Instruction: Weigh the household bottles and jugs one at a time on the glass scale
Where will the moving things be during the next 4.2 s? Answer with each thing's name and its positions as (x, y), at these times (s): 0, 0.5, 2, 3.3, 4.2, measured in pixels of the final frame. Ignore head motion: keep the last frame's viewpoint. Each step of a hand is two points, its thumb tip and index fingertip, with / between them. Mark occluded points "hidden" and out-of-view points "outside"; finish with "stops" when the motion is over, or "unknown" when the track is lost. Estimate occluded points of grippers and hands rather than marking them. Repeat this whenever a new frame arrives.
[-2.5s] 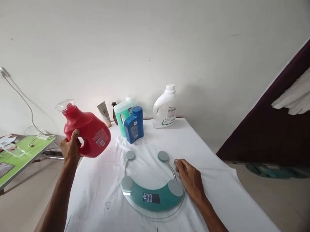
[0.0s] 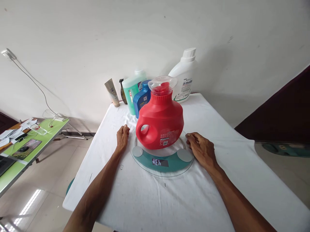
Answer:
left hand: (126, 124)/(129, 132) (127, 124)/(130, 132) (129, 126)/(129, 134) (129, 126)/(129, 133) (145, 119)/(144, 128)

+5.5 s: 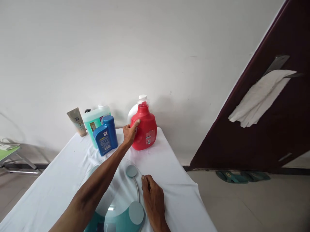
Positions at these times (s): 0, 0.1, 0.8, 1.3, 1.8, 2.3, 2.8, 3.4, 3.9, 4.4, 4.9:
left hand: (138, 119)/(132, 132) (139, 120)/(133, 132) (118, 146)/(118, 140) (64, 167)/(76, 169) (66, 166)/(77, 168) (68, 166)/(77, 169) (69, 166)/(78, 170) (71, 166)/(79, 171) (77, 163)/(82, 169) (87, 144)/(87, 142) (109, 136)/(102, 132)
right hand: (143, 176)/(144, 189) (143, 176)/(143, 189) (141, 177)/(143, 190) (138, 179)/(140, 186) (138, 180)/(139, 188) (138, 179)/(140, 188) (138, 179)/(139, 187) (138, 179)/(140, 187) (138, 178)/(140, 187) (139, 177)/(139, 186) (139, 175)/(140, 183)

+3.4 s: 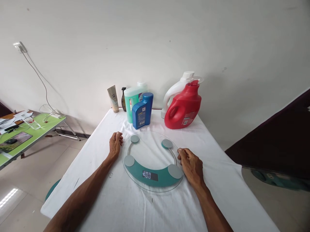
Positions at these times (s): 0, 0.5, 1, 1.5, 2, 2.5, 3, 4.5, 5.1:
blue oil bottle: (142, 111) (142, 111) (142, 111) (144, 109) (143, 107) (155, 134) stops
left hand: (119, 130)/(122, 135) (122, 129)/(124, 135) (131, 114)/(128, 113) (147, 111)/(139, 107) (145, 106)/(137, 103) (156, 136)/(147, 127) (130, 128)/(135, 126) (121, 131)/(127, 136) (122, 132)/(127, 136)

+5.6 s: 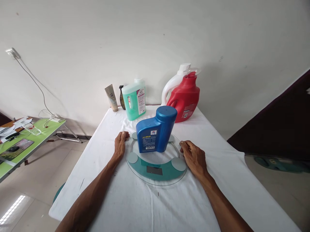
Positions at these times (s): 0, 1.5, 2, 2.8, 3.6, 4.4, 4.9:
blue oil bottle: (155, 131) (155, 131) (155, 131) (156, 125) stops
left hand: (124, 130)/(129, 135) (131, 146)/(127, 152) (134, 136)/(132, 131) (157, 125)/(145, 126) (158, 124)/(147, 123) stops
right hand: (181, 142)/(182, 149) (163, 184)/(161, 183) (154, 178)/(154, 182) (150, 172)/(154, 176) (151, 173)/(154, 177) (152, 175)/(154, 176) (151, 174)/(155, 178)

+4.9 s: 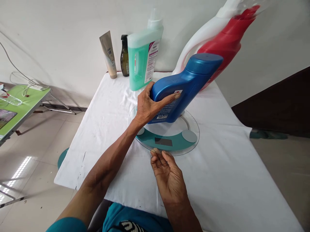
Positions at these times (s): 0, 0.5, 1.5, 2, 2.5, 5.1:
right hand: (161, 149)/(164, 152) (162, 148)/(164, 150) (161, 146)/(164, 150) (158, 146)/(162, 150) (159, 146)/(164, 150) (165, 144)/(164, 150)

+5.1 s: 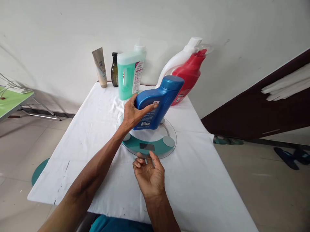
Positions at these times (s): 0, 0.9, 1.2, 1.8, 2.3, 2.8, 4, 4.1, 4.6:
right hand: (148, 149)/(148, 155) (149, 153)/(149, 156) (151, 162)/(147, 163) (185, 116)/(183, 118) (181, 117)/(180, 119) (178, 114)/(176, 119) (175, 118)/(175, 119) (176, 118)/(176, 119) (178, 115)/(177, 119)

